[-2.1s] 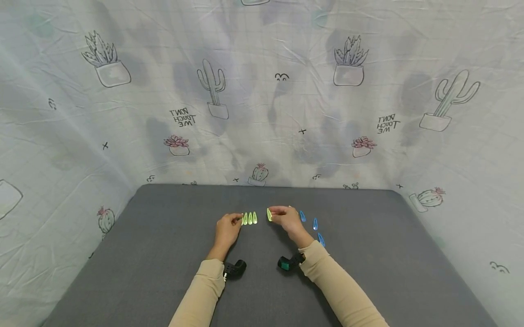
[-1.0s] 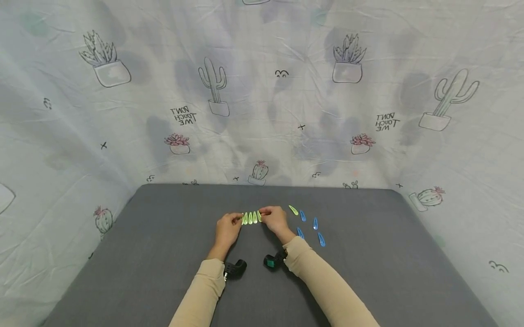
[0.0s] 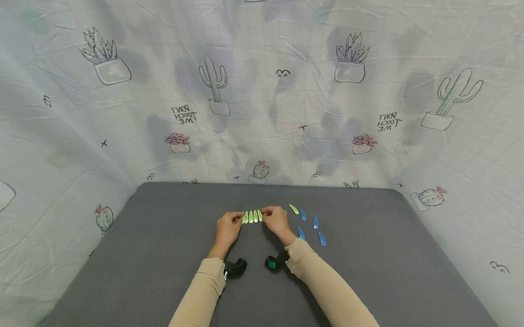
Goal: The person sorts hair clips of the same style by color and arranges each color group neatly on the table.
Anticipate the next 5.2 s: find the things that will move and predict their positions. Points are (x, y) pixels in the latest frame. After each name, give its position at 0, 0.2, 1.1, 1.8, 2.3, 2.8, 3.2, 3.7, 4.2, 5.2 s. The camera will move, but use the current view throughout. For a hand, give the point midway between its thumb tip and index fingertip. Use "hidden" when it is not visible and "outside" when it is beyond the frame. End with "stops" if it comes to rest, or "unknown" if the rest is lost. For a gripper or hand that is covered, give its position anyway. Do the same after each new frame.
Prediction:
green snap hair clip: (294, 210) (294, 210) (294, 210) (294, 210) (293, 209) (293, 208) (293, 207) (292, 209) (285, 211) (267, 216)
right hand: (261, 215) (263, 213) (286, 207) (294, 206) (293, 207) (292, 208) (291, 208) (290, 208) (283, 211) (264, 216)

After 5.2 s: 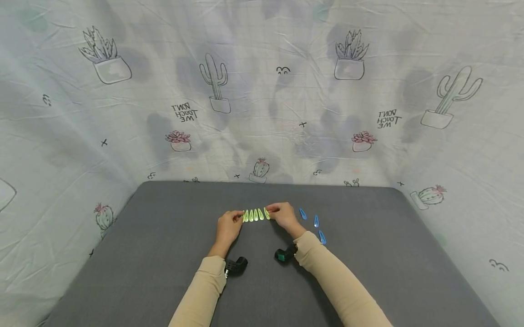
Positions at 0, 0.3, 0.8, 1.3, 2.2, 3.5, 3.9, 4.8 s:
blue snap hair clip: (301, 230) (301, 230) (301, 230) (301, 230) (301, 230) (301, 230) (297, 232) (248, 230)
left hand: (240, 217) (240, 217) (240, 217) (240, 213) (293, 229) (297, 230) (295, 230) (244, 229)
right hand: (264, 213) (264, 213) (265, 211) (283, 208) (322, 228) (320, 236) stops

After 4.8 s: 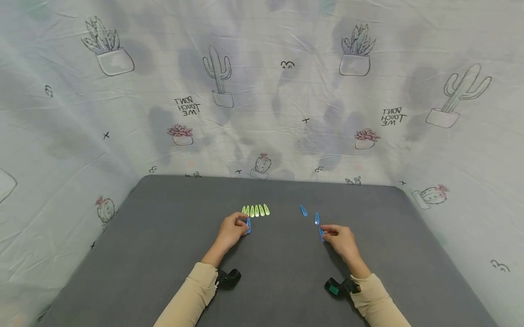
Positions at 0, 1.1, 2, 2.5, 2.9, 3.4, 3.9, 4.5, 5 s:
blue snap hair clip: (322, 234) (322, 234) (319, 231) (303, 228) (292, 226) (269, 223) (253, 224) (248, 224) (247, 224)
right hand: (322, 234) (322, 233) (318, 229) (301, 226) (289, 224) (267, 222) (251, 222) (245, 222) (245, 223)

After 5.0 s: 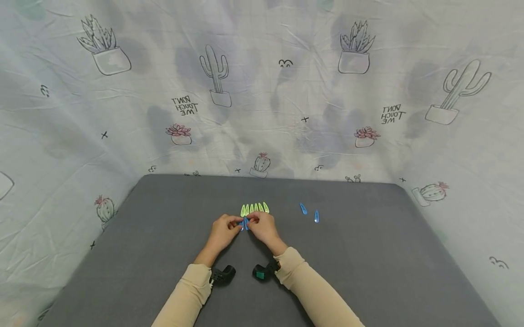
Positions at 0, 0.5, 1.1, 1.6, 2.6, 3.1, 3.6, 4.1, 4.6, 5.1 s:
blue snap hair clip: (317, 216) (317, 216) (317, 216) (317, 216) (317, 216) (315, 213) (315, 213) (309, 215) (297, 217) (279, 219)
right hand: (245, 222) (248, 218) (275, 212) (297, 209) (316, 211) (314, 213) (315, 214) (310, 213) (296, 215) (278, 218)

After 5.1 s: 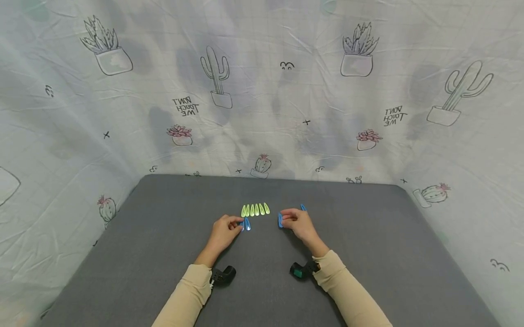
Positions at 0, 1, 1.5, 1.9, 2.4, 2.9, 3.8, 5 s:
blue snap hair clip: (280, 221) (254, 223) stops
right hand: (279, 219) (251, 222) (251, 223) (253, 220) (272, 213) (294, 207) (304, 207) (302, 210)

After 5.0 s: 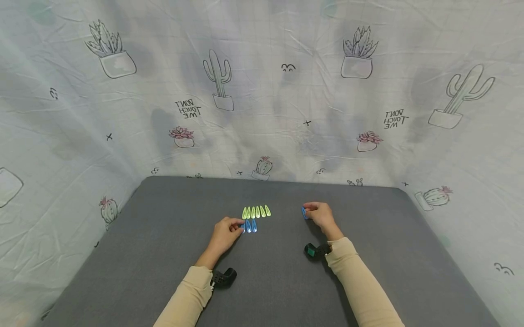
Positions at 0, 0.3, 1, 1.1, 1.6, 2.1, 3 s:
blue snap hair clip: (305, 213) (301, 213) (291, 216) (288, 217) (275, 221) (265, 223) (260, 225)
right hand: (303, 211) (301, 210) (289, 214) (286, 215) (273, 219) (262, 221) (259, 223)

